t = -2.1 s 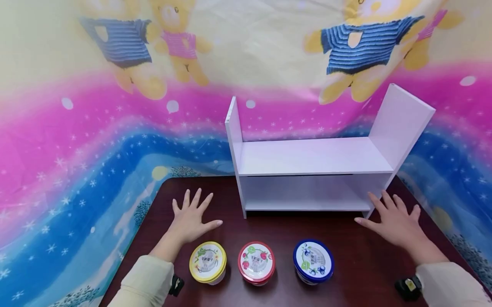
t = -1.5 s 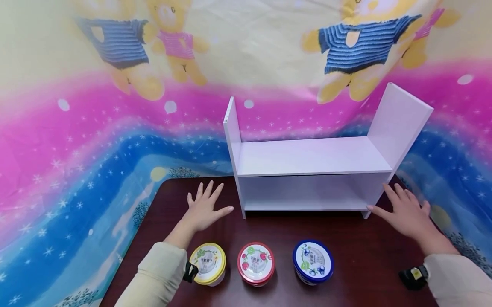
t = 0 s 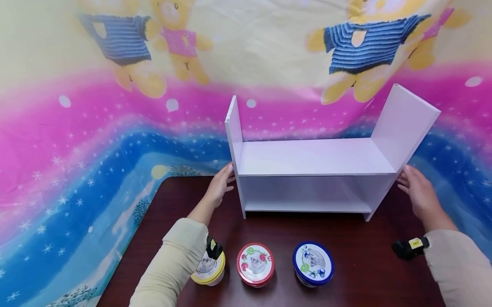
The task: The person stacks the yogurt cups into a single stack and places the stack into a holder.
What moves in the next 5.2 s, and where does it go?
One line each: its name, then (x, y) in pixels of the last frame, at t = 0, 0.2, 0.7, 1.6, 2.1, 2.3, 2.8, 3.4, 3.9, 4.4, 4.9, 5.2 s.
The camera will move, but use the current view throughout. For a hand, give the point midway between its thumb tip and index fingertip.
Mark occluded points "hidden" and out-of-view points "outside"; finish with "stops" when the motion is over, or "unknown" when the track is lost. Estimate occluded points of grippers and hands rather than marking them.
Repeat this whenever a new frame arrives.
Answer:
white two-tier shelf: (316, 166) (316, 167) (316, 166) (314, 167) (308, 168) (305, 169) (293, 170) (282, 169) (277, 168) stops
left hand: (235, 164) (236, 163) (236, 161) (235, 161) (229, 162) (225, 163) (215, 164) (204, 164) (201, 164) (199, 165) (198, 175) (196, 182)
right hand: (410, 166) (411, 163) (409, 159) (404, 161) (398, 163) (396, 163) (383, 163) (369, 163) (364, 161) (362, 162) (363, 173) (359, 182)

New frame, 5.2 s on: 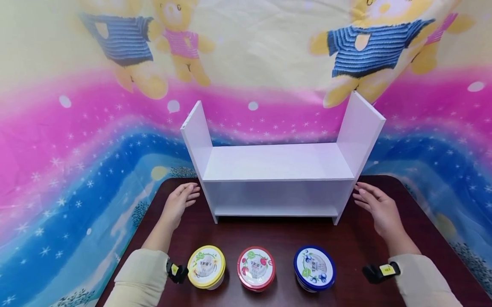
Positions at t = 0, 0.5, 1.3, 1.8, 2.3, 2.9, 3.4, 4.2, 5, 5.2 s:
yellow-lidded yogurt cup: (207, 269) (207, 269) (207, 269) (207, 269) (207, 269) (207, 269) (208, 267) (210, 268) (210, 258) (209, 253)
left hand: (197, 184) (197, 199) (195, 227) (197, 238) (200, 249) (206, 260) (207, 263) (210, 266) (206, 256) (206, 251)
right hand: (362, 186) (355, 204) (343, 241) (337, 258) (335, 268) (330, 271) (325, 274) stops

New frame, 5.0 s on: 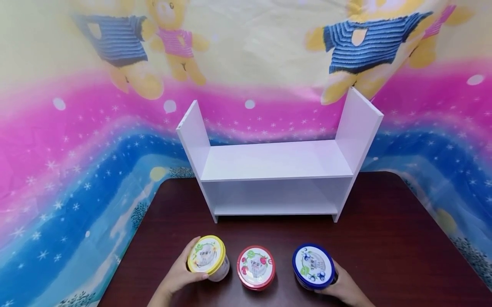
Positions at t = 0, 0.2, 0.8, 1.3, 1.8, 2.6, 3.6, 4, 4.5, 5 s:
yellow-lidded yogurt cup: (208, 258) (208, 253) (214, 245) (227, 243) (247, 242) (275, 243) (296, 247) (305, 249) (309, 251) (313, 252)
blue-lidded yogurt cup: (313, 267) (313, 267) (314, 267) (313, 267) (313, 267) (314, 266) (317, 273) (317, 277) stops
left hand: (205, 256) (204, 251) (209, 243) (223, 241) (244, 240) (272, 239) (295, 243) (303, 245) (308, 246) (313, 247)

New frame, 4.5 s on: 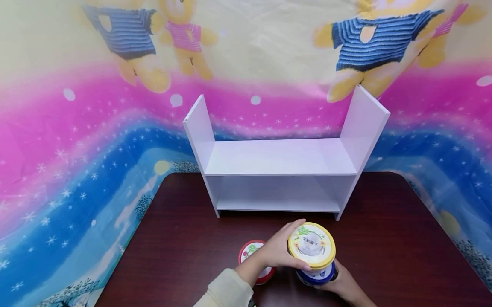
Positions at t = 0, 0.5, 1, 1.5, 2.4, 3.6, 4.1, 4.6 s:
left hand: (311, 242) (315, 244) (318, 245) (319, 245) (301, 242) (263, 242) (258, 249) (256, 257)

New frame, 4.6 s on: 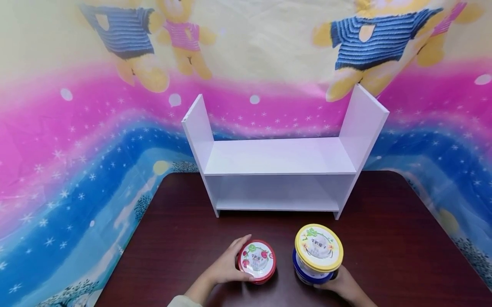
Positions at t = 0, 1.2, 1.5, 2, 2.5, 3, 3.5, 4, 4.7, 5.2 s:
red-lidded yogurt cup: (257, 262) (257, 259) (257, 260) (255, 258) (257, 250) (260, 239) (263, 228) (268, 220) (289, 222) (302, 224)
left hand: (256, 256) (254, 259) (256, 260) (253, 256) (255, 247) (257, 236) (260, 224) (263, 217) (286, 216) (299, 219)

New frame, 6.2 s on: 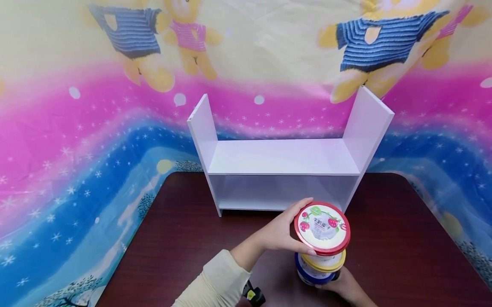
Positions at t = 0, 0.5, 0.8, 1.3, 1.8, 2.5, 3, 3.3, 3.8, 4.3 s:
left hand: (317, 223) (320, 223) (321, 223) (324, 222) (325, 222) (316, 217) (287, 205) (271, 203) (250, 202) (234, 194)

